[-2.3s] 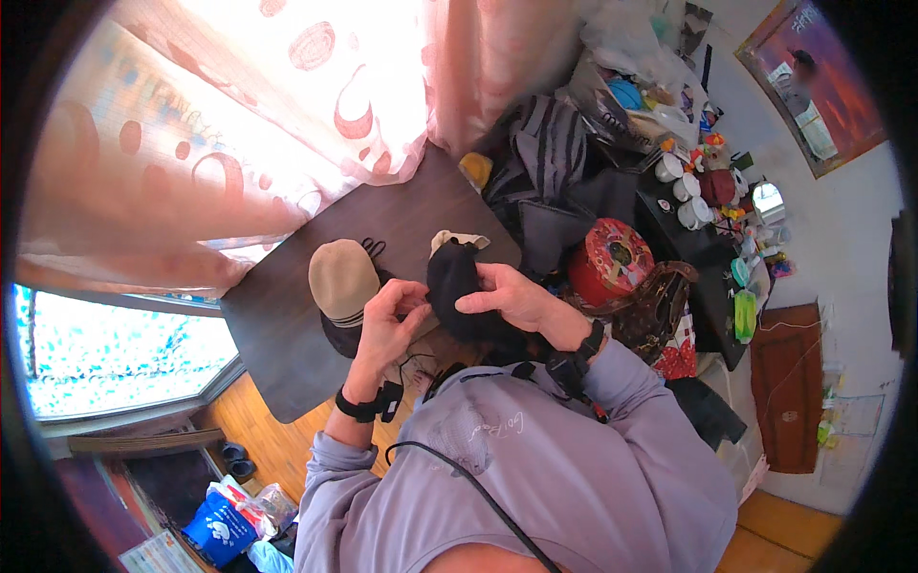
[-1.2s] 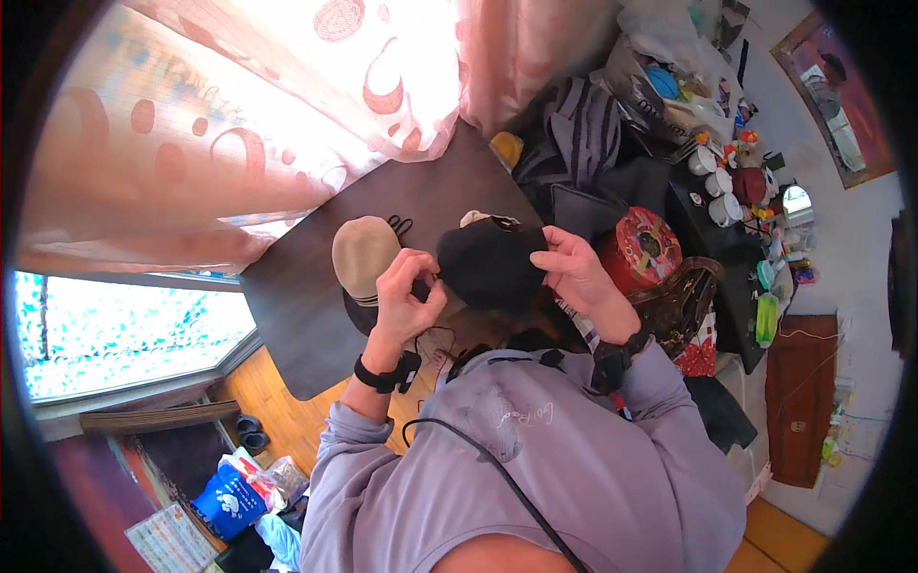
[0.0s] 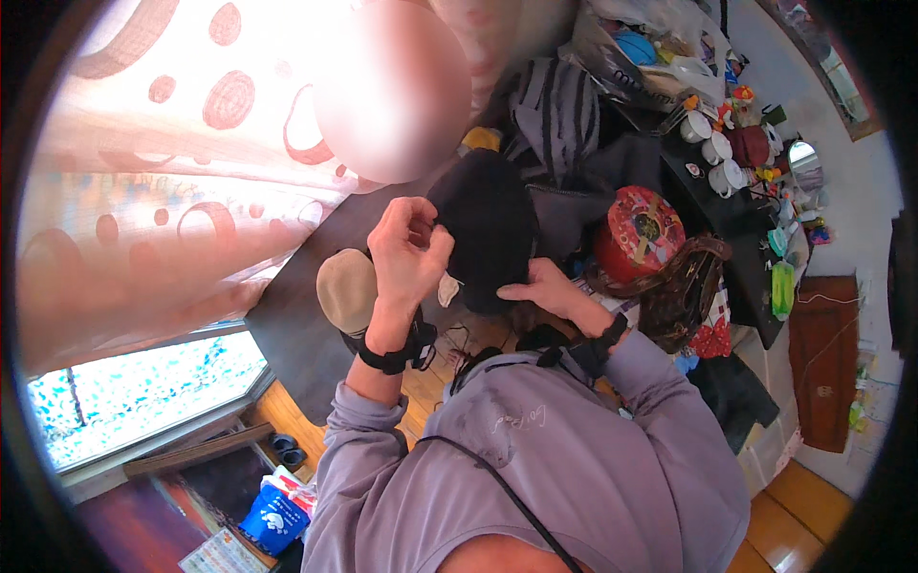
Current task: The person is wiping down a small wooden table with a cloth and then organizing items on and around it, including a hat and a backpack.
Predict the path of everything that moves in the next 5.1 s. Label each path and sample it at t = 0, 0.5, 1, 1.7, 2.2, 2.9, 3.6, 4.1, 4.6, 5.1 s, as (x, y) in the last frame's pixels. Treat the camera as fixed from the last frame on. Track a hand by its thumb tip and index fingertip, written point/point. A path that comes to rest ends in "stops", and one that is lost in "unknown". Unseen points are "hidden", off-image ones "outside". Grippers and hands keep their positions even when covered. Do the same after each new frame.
black baseball cap: (483, 226) (542, 188) (555, 66) (546, 85) (546, 85) (546, 85) hidden hidden hidden hidden
beige cap with stripes and dark brim: (347, 294) (347, 294) (347, 294) (347, 294) (364, 302) (415, 267) (574, 67) (566, 59) (558, 70) (557, 73)
left hand: (437, 230)/(430, 220) (463, 199)/(460, 188) (421, 249)/(420, 241) (352, 312)/(351, 305) (346, 303)/(333, 307) (399, 250)/(394, 251) (572, 39)/(559, 46) (558, 31)/(547, 34) (550, 44)/(536, 46) (523, 127)/(523, 134)
right hand: (501, 297)/(491, 277) (578, 215)/(571, 196) (590, 81)/(579, 72) (587, 112)/(589, 110) (428, 279)/(428, 276) (437, 285)/(440, 257) (595, 112)/(610, 83) (588, 99)/(601, 72) (580, 114)/(588, 91) (594, 132)/(599, 116)

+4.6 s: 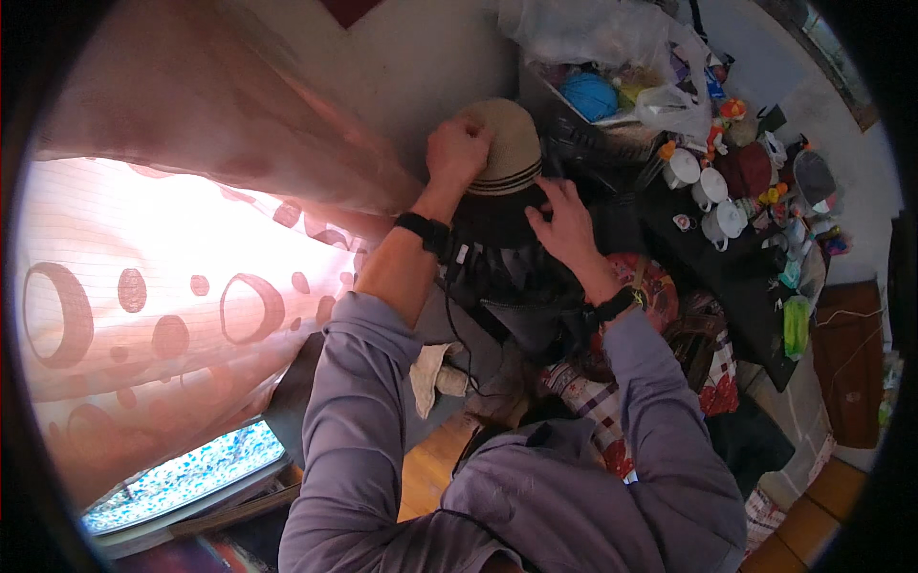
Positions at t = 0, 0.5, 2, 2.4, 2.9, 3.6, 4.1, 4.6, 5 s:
beige wiping cloth: (436, 375) (436, 375) (439, 403) (396, 454) (453, 358) (367, 463) (336, 460) (329, 483) (321, 384)
left hand: (486, 128)/(474, 131) (459, 254)/(464, 258) (376, 453)/(381, 447) (372, 470)/(377, 465) (377, 499)/(382, 495) (354, 528)/(357, 524) (336, 536)/(339, 533) (322, 504)/(326, 501) (328, 489)/(328, 478)
right hand: (532, 210)/(540, 177) (547, 236)/(551, 214) (447, 418)/(435, 401) (408, 462)/(393, 453) (458, 360)/(455, 342) (379, 470)/(367, 463) (342, 463)/(330, 452) (335, 481)/(325, 477) (322, 390)/(317, 371)

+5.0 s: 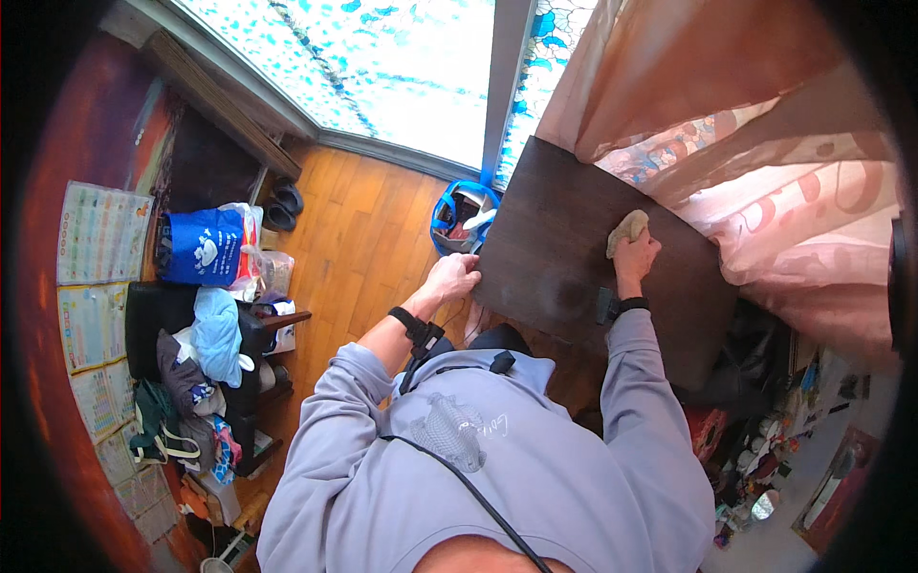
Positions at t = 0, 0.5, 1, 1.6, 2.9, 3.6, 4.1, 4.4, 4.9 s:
beige wiping cloth: (627, 232) (542, 164) (481, 263) (512, 270) (491, 287) (484, 286) (483, 285) (481, 286) (487, 294)
left hand: (477, 274)/(478, 260) (474, 289)/(478, 266) (461, 279)/(471, 258) (445, 283)/(451, 271) (434, 283)/(439, 273) (434, 286)/(441, 275) (434, 287)/(441, 276) (448, 292)/(455, 281) (461, 297)/(470, 286)
right hand: (623, 235)/(639, 224) (546, 173)/(553, 155) (490, 277)/(479, 259) (519, 288)/(519, 267) (493, 298)/(504, 278) (486, 297)/(501, 277) (485, 296)/(500, 276) (483, 297)/(499, 278) (492, 309)/(503, 288)

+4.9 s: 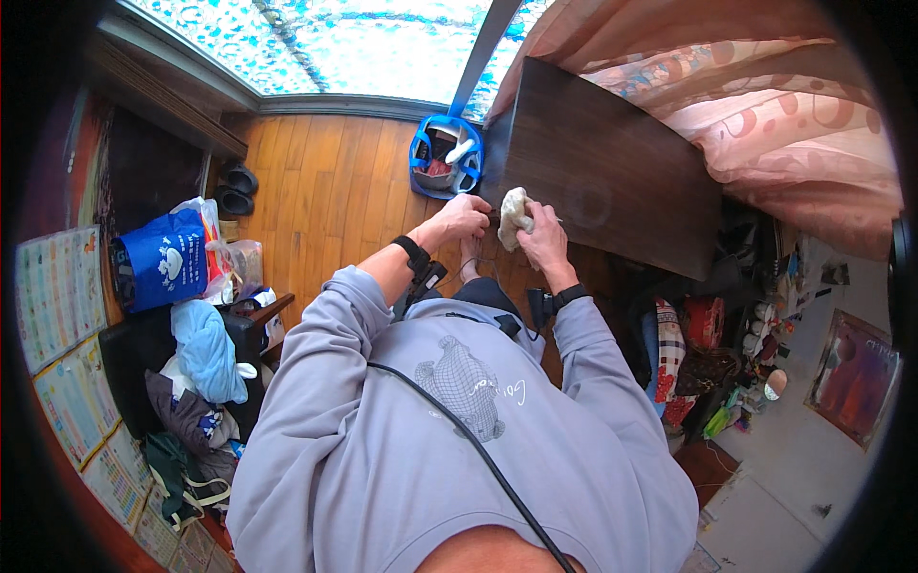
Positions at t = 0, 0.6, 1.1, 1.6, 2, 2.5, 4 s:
beige wiping cloth: (512, 216) (544, 226) (515, 223) (584, 231) (586, 232) (534, 222) (551, 218)
left hand: (488, 224)/(490, 213) (496, 216)/(494, 203) (501, 212)/(491, 204) stops
right hand: (521, 230)/(528, 207) (545, 233)/(561, 213) (518, 224)/(528, 206) (582, 230)/(596, 219) (586, 230)/(600, 220) (538, 223)/(550, 207) (552, 221)/(562, 205)

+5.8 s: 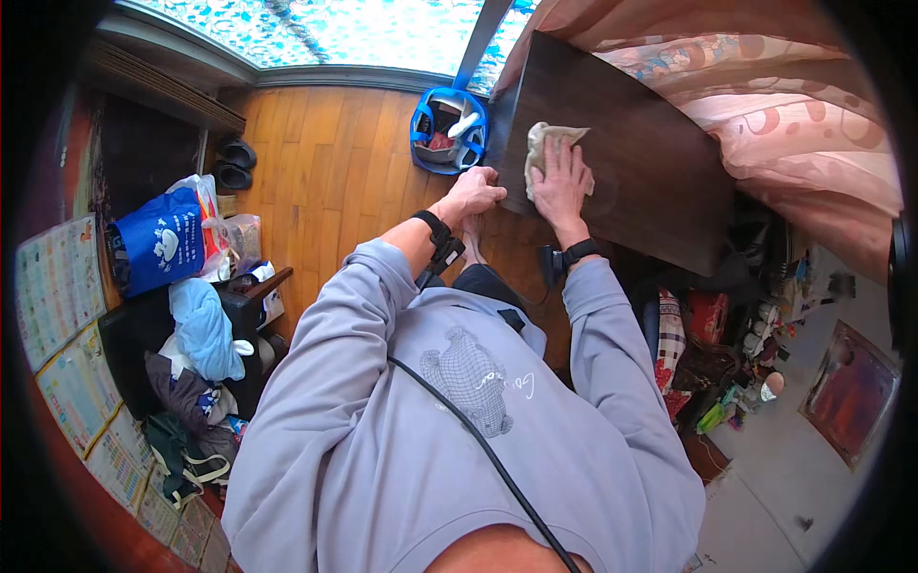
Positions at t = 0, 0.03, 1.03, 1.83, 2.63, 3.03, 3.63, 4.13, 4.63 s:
beige wiping cloth: (555, 153) (551, 153) (579, 130) (603, 192) (606, 213) (680, 238) (606, 208) (657, 235) (699, 254)
left hand: (502, 194)/(495, 181) (502, 194)/(495, 182) (501, 195)/(494, 183) (500, 192)/(493, 179) (504, 191)/(499, 157) (546, 206)/(543, 169) (547, 208)/(542, 170) (562, 209)/(561, 174) (640, 230)/(649, 200)
right hand: (538, 171)/(553, 140) (534, 173)/(546, 141) (561, 143)/(579, 121) (586, 196)/(608, 182) (597, 236)/(604, 207) (668, 253)/(680, 234) (592, 228)/(594, 203) (649, 257)/(656, 231) (684, 265)/(703, 249)

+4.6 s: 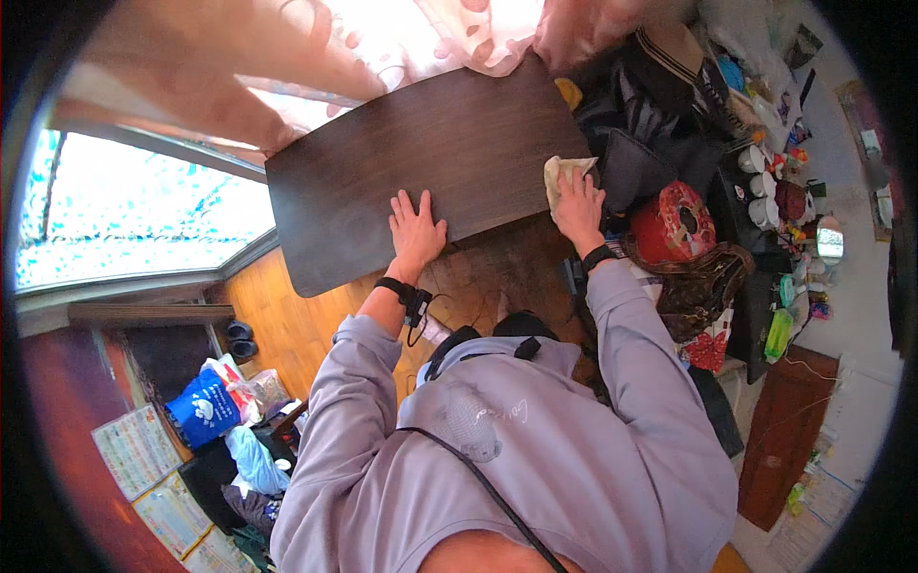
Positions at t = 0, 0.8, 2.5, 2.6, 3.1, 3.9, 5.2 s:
beige wiping cloth: (569, 179) (553, 145) (413, 114) (416, 113) (481, 116) (495, 134) (495, 134)
left hand: (442, 224)/(425, 192) (463, 219)/(429, 175) stops
right hand: (557, 206)/(562, 171) (541, 166)/(543, 134) (407, 133)/(399, 108) (410, 131)/(402, 106) (470, 135)/(470, 105) (491, 78)/(498, 61) (508, 94)/(506, 76)

